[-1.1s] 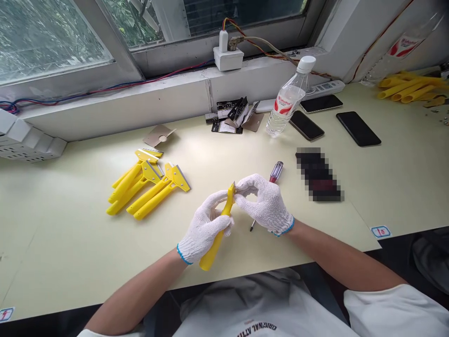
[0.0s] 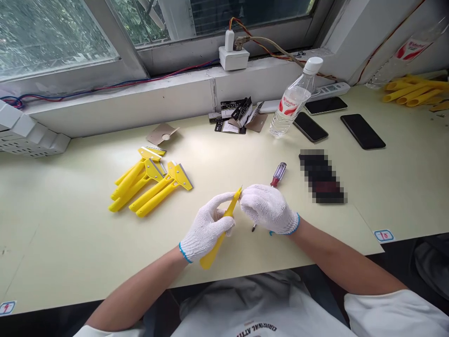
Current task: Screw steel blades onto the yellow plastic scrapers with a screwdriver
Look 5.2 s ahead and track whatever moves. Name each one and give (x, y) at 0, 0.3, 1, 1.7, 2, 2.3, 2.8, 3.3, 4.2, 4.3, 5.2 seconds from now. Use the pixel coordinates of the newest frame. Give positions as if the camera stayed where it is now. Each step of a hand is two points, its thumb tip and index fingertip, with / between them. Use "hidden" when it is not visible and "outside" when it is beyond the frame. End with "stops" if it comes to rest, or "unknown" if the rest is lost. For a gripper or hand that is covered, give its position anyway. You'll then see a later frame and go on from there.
yellow plastic scraper: (222, 231) (218, 231) (220, 219) (220, 228) (220, 222) (220, 216) (220, 221) (220, 226) (216, 222) (215, 224) (217, 228)
steel blade: (239, 187) (240, 187) (234, 187) (235, 187) (235, 187) (235, 188) (235, 187) (236, 185) (238, 189) (239, 190) (246, 202)
yellow clamp plate: hidden hidden hidden hidden hidden hidden hidden hidden (234, 193) (235, 195) (242, 207)
left hand: (233, 221)/(237, 196) (234, 223)/(240, 195) (227, 216)/(234, 193) (231, 219)/(233, 193) (229, 216)/(232, 192) (225, 215)/(238, 195) (227, 216)/(233, 193) (232, 219)/(235, 192) (225, 214)/(230, 188) (226, 216)/(232, 190) (226, 223)/(227, 209)
right hand: (243, 204)/(239, 209) (239, 209)/(240, 209) (232, 194)/(240, 190) (242, 204)/(234, 205) (236, 192)/(239, 189) (236, 197)/(238, 194) (238, 195)/(243, 193) (238, 198)/(238, 204) (235, 187)/(228, 182) (232, 192)/(227, 188) (236, 193)/(239, 199)

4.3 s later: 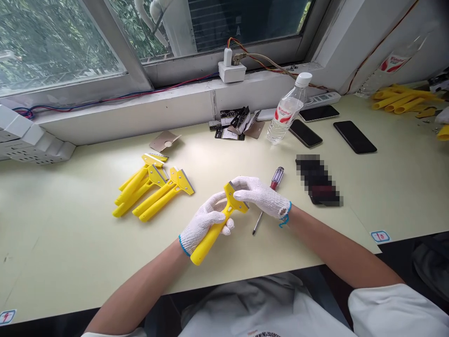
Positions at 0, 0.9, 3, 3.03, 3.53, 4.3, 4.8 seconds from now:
yellow plastic scraper: (217, 227) (218, 231) (218, 237) (217, 238) (211, 231) stops
red-handled screwdriver: (273, 187) (273, 187) (291, 180) (290, 179) (269, 175) (270, 180) (272, 188)
steel blade: (239, 194) (247, 206) (227, 201) (228, 201) (225, 196) (224, 196) (219, 193)
yellow clamp plate: (236, 198) (243, 210) hidden hidden hidden hidden hidden
left hand: (228, 219)/(233, 194) (228, 226)/(229, 213) (232, 215)/(234, 233) (232, 215)/(234, 233) (228, 207)/(230, 222) (228, 208)/(231, 222) (227, 208)/(223, 189)
right hand: (233, 196)/(228, 192) (237, 197)/(239, 203) (295, 144)/(298, 155) (296, 144)/(299, 154) (286, 152)/(289, 157) (294, 158)/(295, 164) (305, 170)/(304, 179)

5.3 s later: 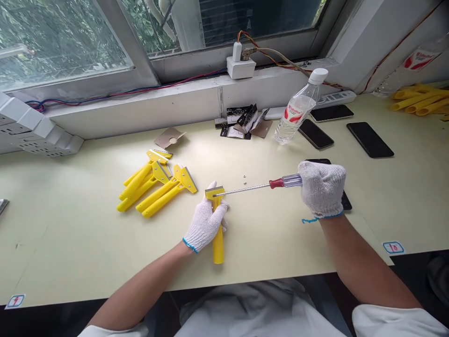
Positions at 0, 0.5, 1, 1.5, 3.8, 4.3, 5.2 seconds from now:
left hand: (226, 205)/(217, 184) (225, 205)/(224, 196) (226, 205)/(216, 183) (225, 205)/(214, 182) (221, 203)/(207, 178) (221, 203)/(208, 179) (216, 199)/(207, 179)
right hand: (297, 166)/(317, 184) (297, 177)/(304, 188) (298, 184)/(298, 181) (294, 166)/(288, 167) unknown

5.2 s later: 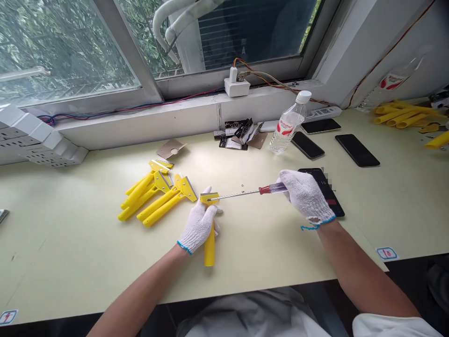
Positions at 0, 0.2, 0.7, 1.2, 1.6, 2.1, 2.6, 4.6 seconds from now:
yellow plastic scraper: (210, 232) (209, 234) (209, 233) (208, 234) (210, 235) (210, 236) (208, 233) (216, 245)
red-handled screwdriver: (257, 187) (257, 187) (248, 192) (252, 193) (255, 195) (267, 195) (277, 201) (277, 201)
steel blade: (209, 194) (209, 195) (209, 194) (210, 196) (213, 196) (238, 209) (235, 210) (262, 173)
left hand: (215, 208)/(206, 189) (216, 209)/(207, 189) (217, 209)/(209, 190) (218, 209)/(219, 201) (219, 210)/(222, 210) (224, 211)/(227, 197) (219, 207)/(226, 211) (238, 224)/(236, 237)

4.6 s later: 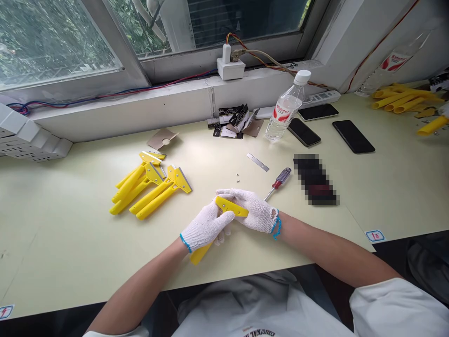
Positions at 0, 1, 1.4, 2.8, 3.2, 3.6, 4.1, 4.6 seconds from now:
yellow plastic scraper: (212, 234) (206, 228) (208, 226) (197, 217) (199, 218) (204, 217) (207, 218) (210, 220)
yellow clamp plate: hidden hidden (235, 172) hidden hidden hidden (220, 158) (220, 158)
left hand: (234, 214)/(231, 226) (225, 214)/(223, 191) (225, 211)/(223, 189) (211, 194)/(209, 177) (213, 195)/(211, 178) (213, 200)/(212, 178) (217, 200)/(218, 188) (225, 207)/(224, 202)

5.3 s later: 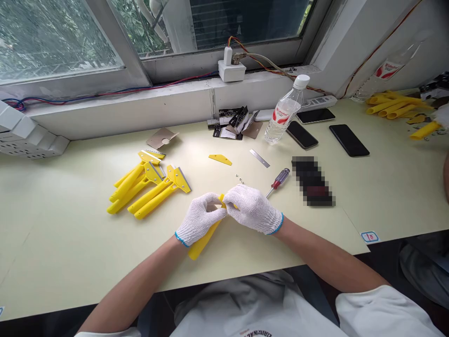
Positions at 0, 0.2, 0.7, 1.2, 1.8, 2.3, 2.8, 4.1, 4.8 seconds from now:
yellow plastic scraper: (210, 229) (210, 230) (207, 215) (209, 202) (207, 190) (205, 166) stops
red-handled screwdriver: (272, 190) (272, 190) (272, 190) (272, 190) (272, 190) (272, 190) (272, 190) (270, 182) (271, 178)
yellow clamp plate: (220, 159) (220, 159) (220, 159) (220, 159) (225, 155) (235, 153) stops
yellow plastic scraper: (163, 196) (163, 196) (163, 196) (163, 196) (163, 196) (163, 196) (163, 192) (208, 218) (212, 227)
left hand: (228, 210)/(228, 205) (229, 211)/(228, 206) (214, 196)/(218, 189) (214, 199)/(210, 177) (209, 229)/(228, 203) (203, 192)/(214, 186) (170, 186)/(169, 175) (202, 190)/(218, 188) (225, 205)/(227, 204)
right hand: (229, 201)/(226, 205) (228, 202)/(224, 207) (251, 182)/(246, 182) (246, 178)/(243, 176) (233, 178)/(232, 164) (245, 173)/(247, 160) unknown

